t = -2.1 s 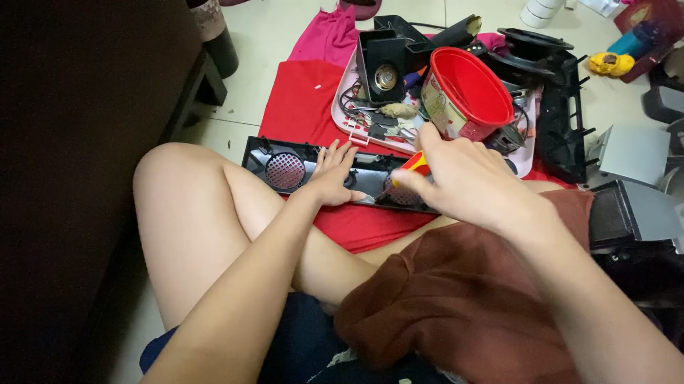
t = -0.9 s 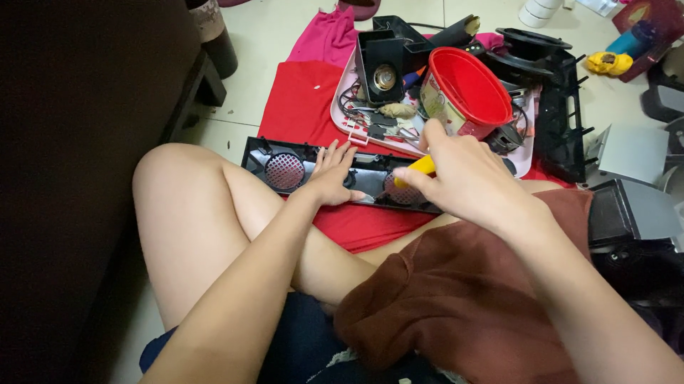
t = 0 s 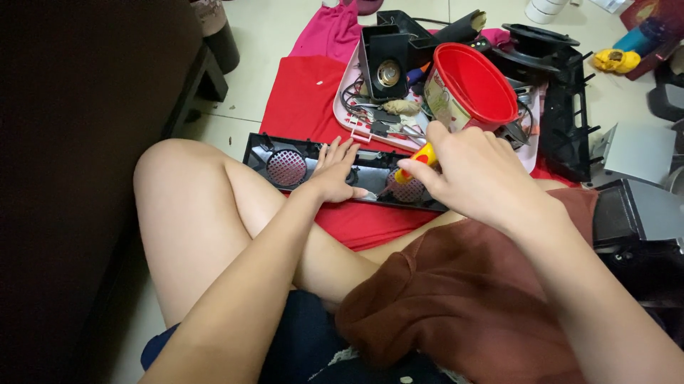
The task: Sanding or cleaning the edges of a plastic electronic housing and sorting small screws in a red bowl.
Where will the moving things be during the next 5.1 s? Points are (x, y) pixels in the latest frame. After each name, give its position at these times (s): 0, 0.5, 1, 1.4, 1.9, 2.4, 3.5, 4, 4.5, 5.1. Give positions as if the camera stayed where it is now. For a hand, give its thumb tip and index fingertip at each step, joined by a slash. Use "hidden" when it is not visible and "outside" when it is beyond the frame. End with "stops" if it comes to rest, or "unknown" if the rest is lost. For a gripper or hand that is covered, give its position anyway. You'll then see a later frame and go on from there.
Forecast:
yellow and red screwdriver: (414, 164) (410, 166) (407, 161) (405, 166) (404, 167) (401, 170) (404, 173) (482, 200) (488, 203) (426, 171)
right hand: (413, 167)/(438, 154) (411, 178)/(420, 153) (411, 170)/(430, 154) (404, 179)/(413, 150) (413, 175)/(414, 158) (410, 180)/(410, 164) (394, 181)/(411, 170) (504, 197)/(501, 207) (506, 199)/(503, 211) (445, 158)/(457, 171)

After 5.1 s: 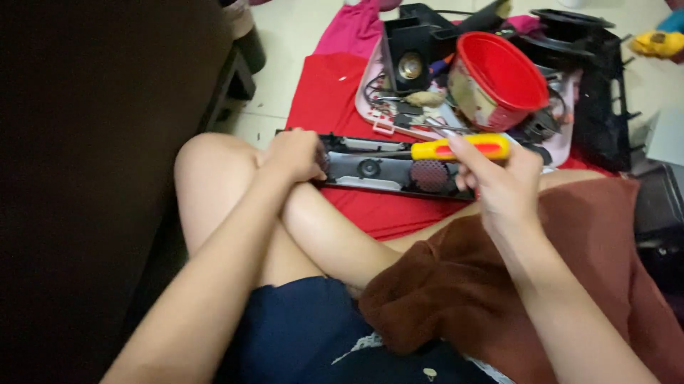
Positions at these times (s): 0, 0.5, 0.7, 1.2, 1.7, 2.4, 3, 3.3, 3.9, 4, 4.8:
yellow and red screwdriver: (436, 149) (350, 130) (344, 132) (343, 139) (339, 141) (330, 132) (331, 133) (332, 136) (333, 141) (334, 142) (325, 144)
left hand: (321, 179)/(318, 163) (324, 179)/(328, 177) (327, 179)/(328, 176) (327, 180)/(330, 178) (328, 169)/(330, 171) (328, 169)/(330, 173) (327, 172)/(329, 174) (328, 175)/(330, 177) (326, 173)/(327, 174) (327, 175)/(328, 176) (320, 161)/(323, 162)
right hand: (454, 136)/(467, 149) (342, 110)/(366, 118) (335, 112)/(359, 119) (335, 119)/(355, 120) (333, 124)/(352, 122) (333, 135)/(339, 115) (331, 142)/(355, 118) (331, 147)/(350, 119) (333, 155)/(345, 118) (335, 147)/(350, 122) (325, 145)/(329, 125)

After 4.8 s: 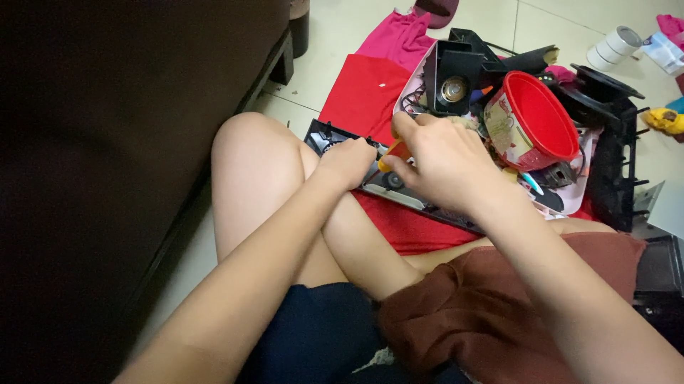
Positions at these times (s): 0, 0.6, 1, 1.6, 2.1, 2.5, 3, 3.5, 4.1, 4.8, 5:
yellow and red screwdriver: (393, 157) (397, 153) (412, 152) (409, 159) (396, 165) (396, 164) (390, 176) (385, 186) (391, 178) (376, 184) (391, 169)
left hand: (358, 165)/(361, 167) (364, 180)/(368, 165) (366, 179)/(367, 165) (360, 181)/(359, 167) (350, 199)/(379, 127) (342, 198)/(366, 149) (344, 201)/(364, 151) (346, 199)/(363, 149) (349, 197)/(365, 150) (352, 189)/(364, 153) (350, 197)/(363, 154)
right hand: (394, 158)/(402, 139) (403, 155)/(406, 136) (414, 148)/(435, 134) (411, 170)/(418, 144) (399, 173)/(399, 153) (394, 173)/(405, 167) (401, 180)/(401, 174) (398, 193)/(399, 185) (406, 181)/(400, 173) (387, 189)/(392, 174) (390, 170)/(410, 167)

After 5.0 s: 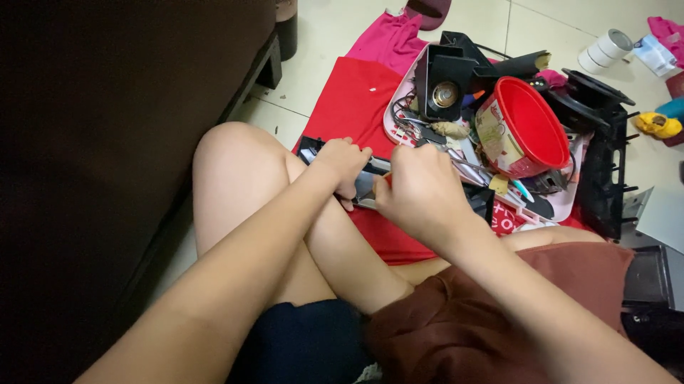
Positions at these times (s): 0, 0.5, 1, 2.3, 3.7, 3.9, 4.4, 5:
yellow and red screwdriver: (385, 180) (381, 175) (480, 193) (532, 234) (525, 223) (522, 208) (481, 164) (466, 157)
left hand: (345, 205)/(358, 161) (347, 195)/(359, 162) (334, 206)/(355, 159) (362, 208)/(363, 200) (410, 186)/(410, 171) (406, 182)/(405, 171) (408, 183)/(407, 179) (408, 183)/(407, 179)
right hand: (383, 182)/(403, 178) (381, 177)/(400, 162) (533, 186)/(524, 208) (576, 247)/(559, 255) (557, 233)/(551, 243) (567, 208)/(558, 211) (494, 145)/(504, 153) (475, 140)/(489, 144)

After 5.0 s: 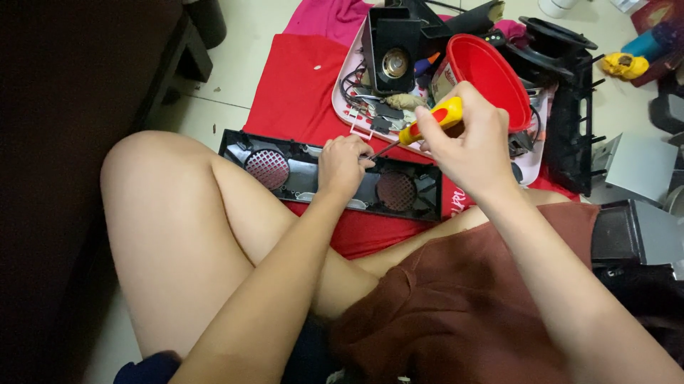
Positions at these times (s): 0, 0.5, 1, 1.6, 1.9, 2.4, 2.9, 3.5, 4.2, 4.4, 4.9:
yellow and red screwdriver: (416, 131) (411, 110) (408, 111) (408, 114) (410, 114) (409, 124) (410, 116) (409, 117) stops
right hand: (422, 111)/(438, 113) (406, 121)/(429, 101) (408, 121)/(421, 89) (404, 129)/(423, 98) (402, 125)/(425, 99) (409, 121)/(433, 110) (400, 132)/(424, 99) (401, 126)/(423, 105) (401, 135)/(411, 112) (401, 117)/(426, 110) (400, 132)/(423, 99)

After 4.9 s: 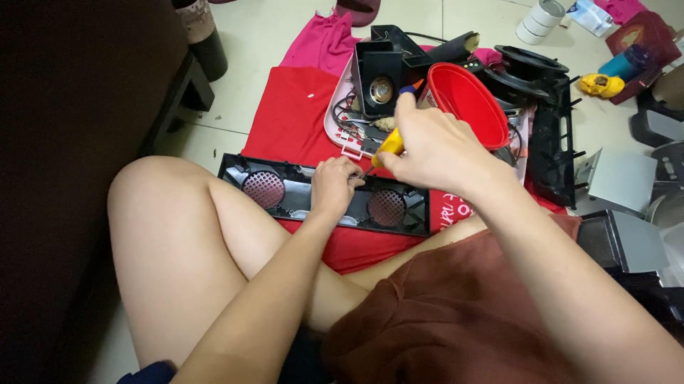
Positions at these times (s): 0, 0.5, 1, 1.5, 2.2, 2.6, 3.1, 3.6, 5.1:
yellow and red screwdriver: (389, 147) (387, 145) (391, 142) (387, 145) (390, 141) (382, 149) (386, 153) (372, 164) (371, 165)
right hand: (383, 157)/(404, 126) (386, 151)/(405, 126) (386, 156)/(409, 126) (384, 151)/(410, 128) (389, 149)/(393, 128) (380, 157)/(386, 143) (392, 157)/(391, 144) (378, 151)/(389, 143) (376, 148)/(387, 132)

